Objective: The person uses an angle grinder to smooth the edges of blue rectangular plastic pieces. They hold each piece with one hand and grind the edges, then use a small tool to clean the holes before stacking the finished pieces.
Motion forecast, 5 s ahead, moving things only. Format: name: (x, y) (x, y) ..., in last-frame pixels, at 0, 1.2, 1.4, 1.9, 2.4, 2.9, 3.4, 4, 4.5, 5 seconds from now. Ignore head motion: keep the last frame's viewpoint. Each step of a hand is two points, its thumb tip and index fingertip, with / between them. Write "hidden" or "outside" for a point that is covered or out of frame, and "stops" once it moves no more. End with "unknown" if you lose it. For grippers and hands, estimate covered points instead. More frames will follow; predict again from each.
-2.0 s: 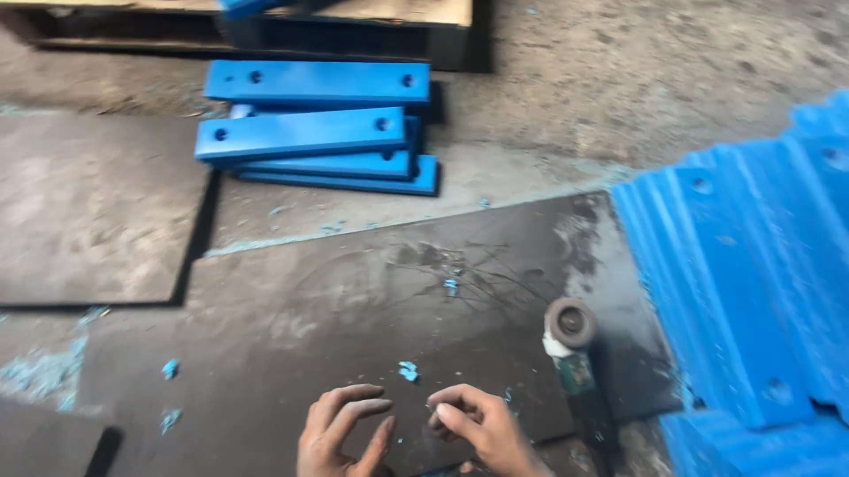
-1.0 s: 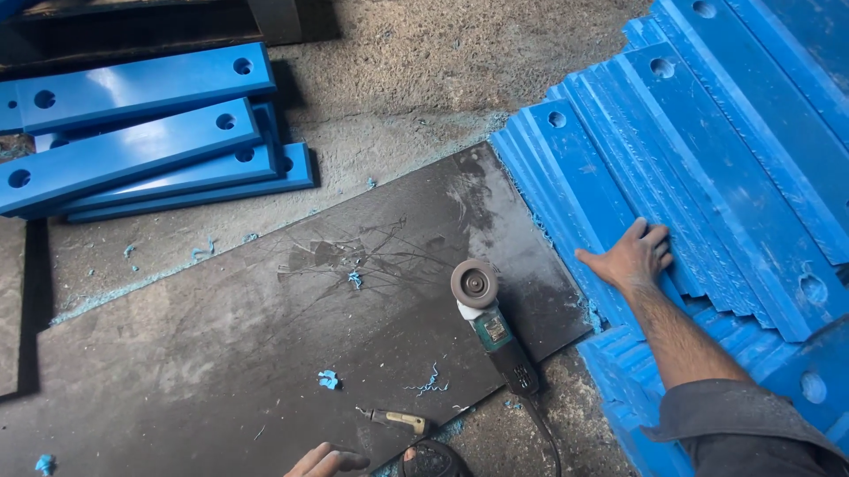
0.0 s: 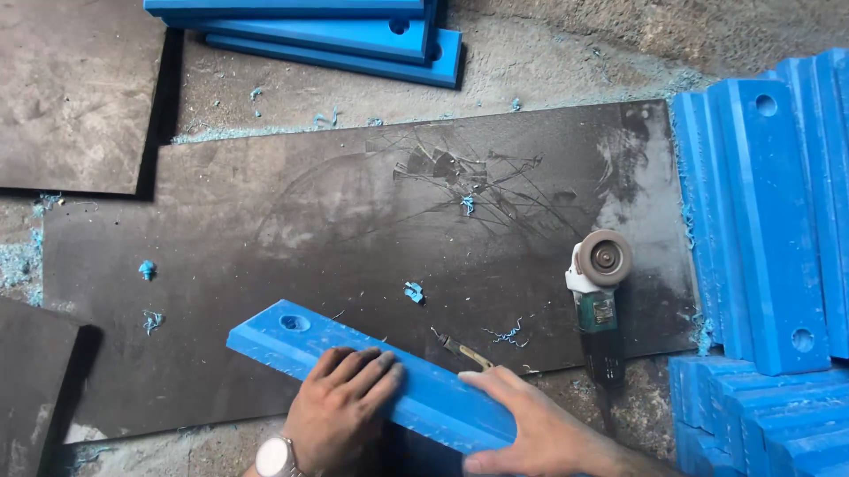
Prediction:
blue plastic bar with two holes: (391, 384) (421, 279) (422, 280) (421, 282) (421, 282) (421, 283) (421, 281) (418, 283) (489, 277) (502, 277)
angle grinder: (598, 305) (659, 341) (641, 344) (620, 348) (618, 346) (587, 347) (585, 342) (539, 348) (630, 348) (594, 351)
left hand: (378, 414)/(401, 365) (402, 299)/(401, 272) (380, 304)/(378, 274) (373, 304)/(371, 278) (372, 303)/(371, 278) (372, 305)/(372, 279) (372, 304)/(370, 279) (371, 304)/(370, 278) (438, 300)/(444, 272) (384, 307)/(387, 281)
right hand: (479, 467)/(466, 369) (645, 392)/(617, 345) (629, 381)/(624, 343) (615, 368)/(608, 348) (613, 369)/(604, 348) (579, 373)/(575, 349) (571, 366)/(565, 346) (536, 374)/(530, 348) (637, 376)/(617, 347) (588, 377)/(593, 339)

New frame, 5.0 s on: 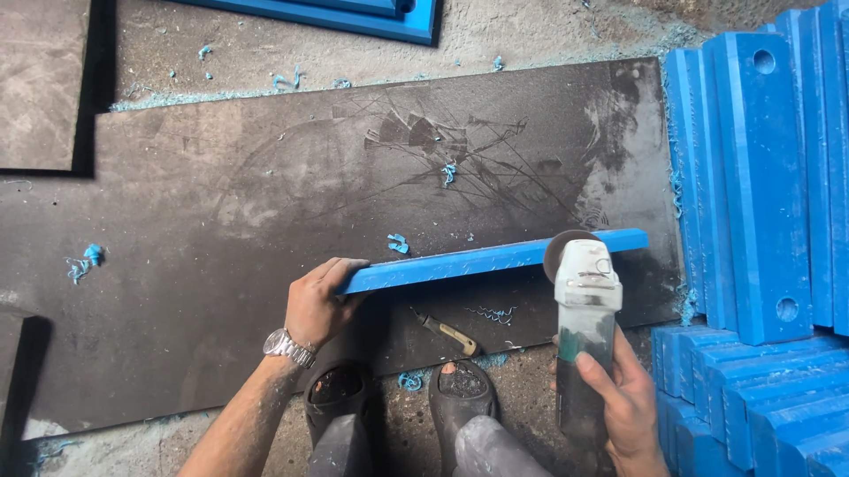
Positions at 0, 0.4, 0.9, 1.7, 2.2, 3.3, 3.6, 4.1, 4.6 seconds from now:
angle grinder: (585, 331) (479, 341) (510, 338) (416, 347) (446, 343) (472, 342) (586, 341) (480, 345) (577, 327)
left hand: (363, 290)/(364, 263) (354, 294)/(364, 261) (358, 297)/(368, 264) (347, 295)/(355, 265) (336, 298)/(344, 263) (338, 292)/(344, 261) (349, 289)/(352, 260) stops
right hand: (579, 358)/(583, 317) (487, 376)/(498, 314) (510, 366)/(519, 314) (426, 377)/(434, 316) (447, 373)/(453, 317) (480, 376)/(480, 325) (587, 361)/(577, 328) (494, 371)/(484, 318) (586, 344)/(577, 308)

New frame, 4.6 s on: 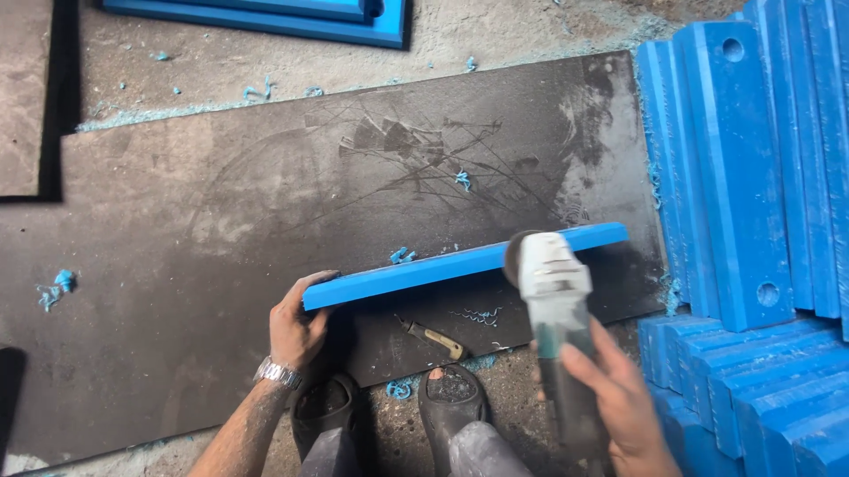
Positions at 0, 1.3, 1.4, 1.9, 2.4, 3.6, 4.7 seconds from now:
blue plastic bar with two holes: (464, 264) (483, 231) (487, 243) (495, 300) (501, 305) (468, 290) (539, 311)
angle grinder: (560, 331) (683, 345) (684, 346) (675, 393) (690, 400) (614, 392) (709, 383)
left hand: (328, 302)/(329, 273) (457, 257)/(489, 191) (459, 283)/(499, 224) (457, 321)/(485, 273) (478, 337)/(500, 295) (499, 341)/(541, 299) (516, 348)/(583, 318)
right hand: (568, 348)/(559, 312) (671, 410)/(668, 327) (666, 431)/(665, 336) outside/(646, 371) outside/(672, 378) outside/(633, 373) (719, 460)/(658, 376)

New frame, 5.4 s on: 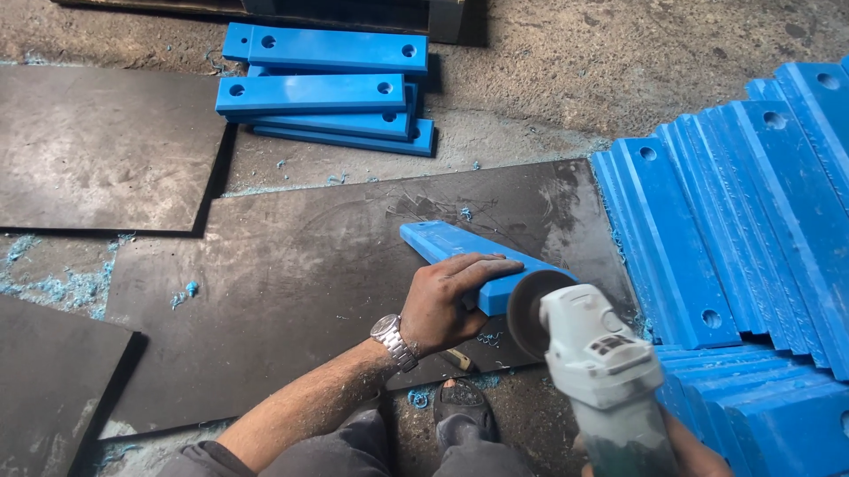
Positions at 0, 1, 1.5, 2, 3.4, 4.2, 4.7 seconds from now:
blue plastic bar with two holes: (484, 261) (433, 254) (427, 294) (419, 304) (449, 295) (479, 298) (479, 296)
angle grinder: (604, 391) (618, 413) (588, 369) (577, 336) (565, 353) (439, 350) (485, 351)
left hand: (496, 307)/(514, 264) (421, 269)/(432, 240) (454, 305)/(463, 281) (385, 315)/(381, 298) (345, 320)/(355, 294) (369, 336)/(376, 306) (370, 337)/(375, 310)
right hand: (677, 427)/(633, 386) (607, 457)/(587, 436) (568, 387)/(583, 364) (557, 346)/(579, 325) (550, 372)/(568, 349) (429, 377)/(451, 337) (470, 373)/(490, 342)

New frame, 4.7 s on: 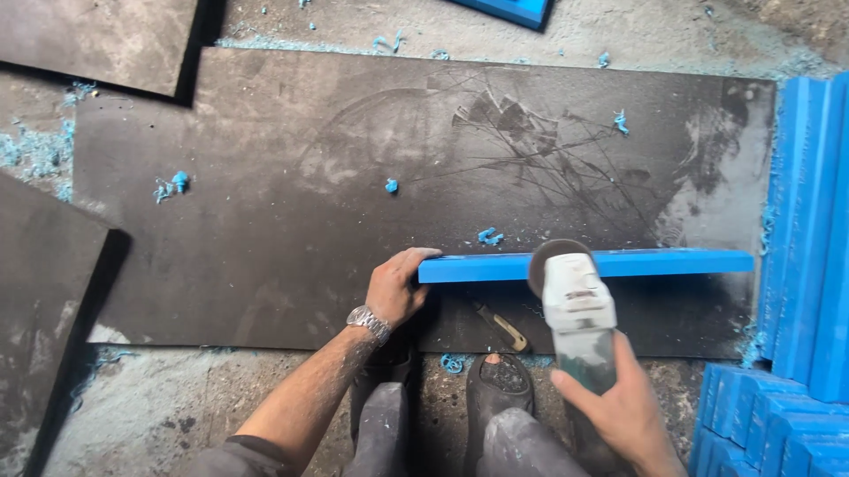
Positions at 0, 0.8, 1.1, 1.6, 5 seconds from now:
blue plastic bar with two holes: (588, 265) (583, 266) (586, 263) (575, 265) (808, 383)
angle grinder: (581, 344) (544, 352) (504, 337) (724, 351) hidden
left hand: (426, 280)/(438, 252) (422, 282)/(433, 251) (423, 282)/(434, 251) (431, 281)/(442, 249) (732, 433)/outside
right hand: (557, 373)/(586, 328) (527, 393)/(541, 335) (497, 386)/(502, 321) (700, 354)/(707, 335) unknown

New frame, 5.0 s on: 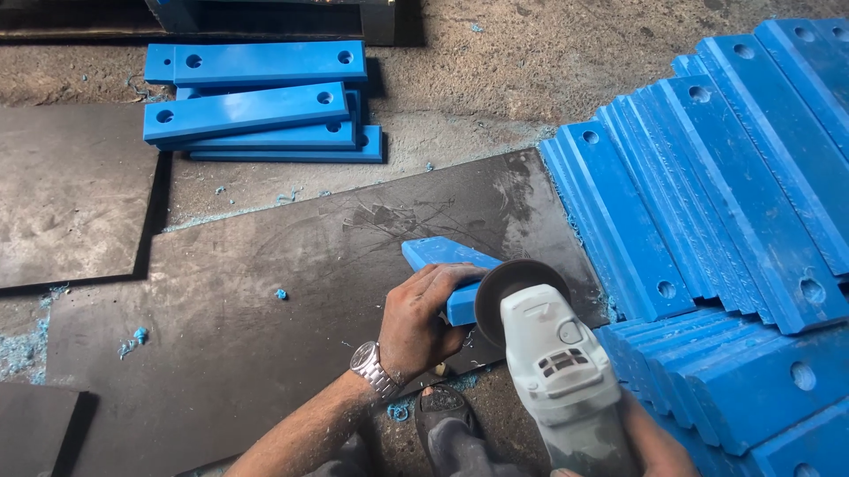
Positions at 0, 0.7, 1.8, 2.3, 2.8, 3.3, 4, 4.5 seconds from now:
blue plastic bar with two holes: (458, 268) (456, 269) (473, 280) (477, 283) (468, 276) (462, 287) (320, 345) (351, 331)
angle grinder: hidden (580, 388) (624, 397) (679, 388) (592, 399) (705, 377) (524, 326) (530, 294)
left hand: (463, 316)/(481, 273) (466, 315)/(481, 274) (463, 316)/(480, 276) (466, 319)/(482, 279) (469, 322)/(484, 280) (442, 329)/(455, 287) (230, 378)/(211, 385) (260, 347)/(241, 345)

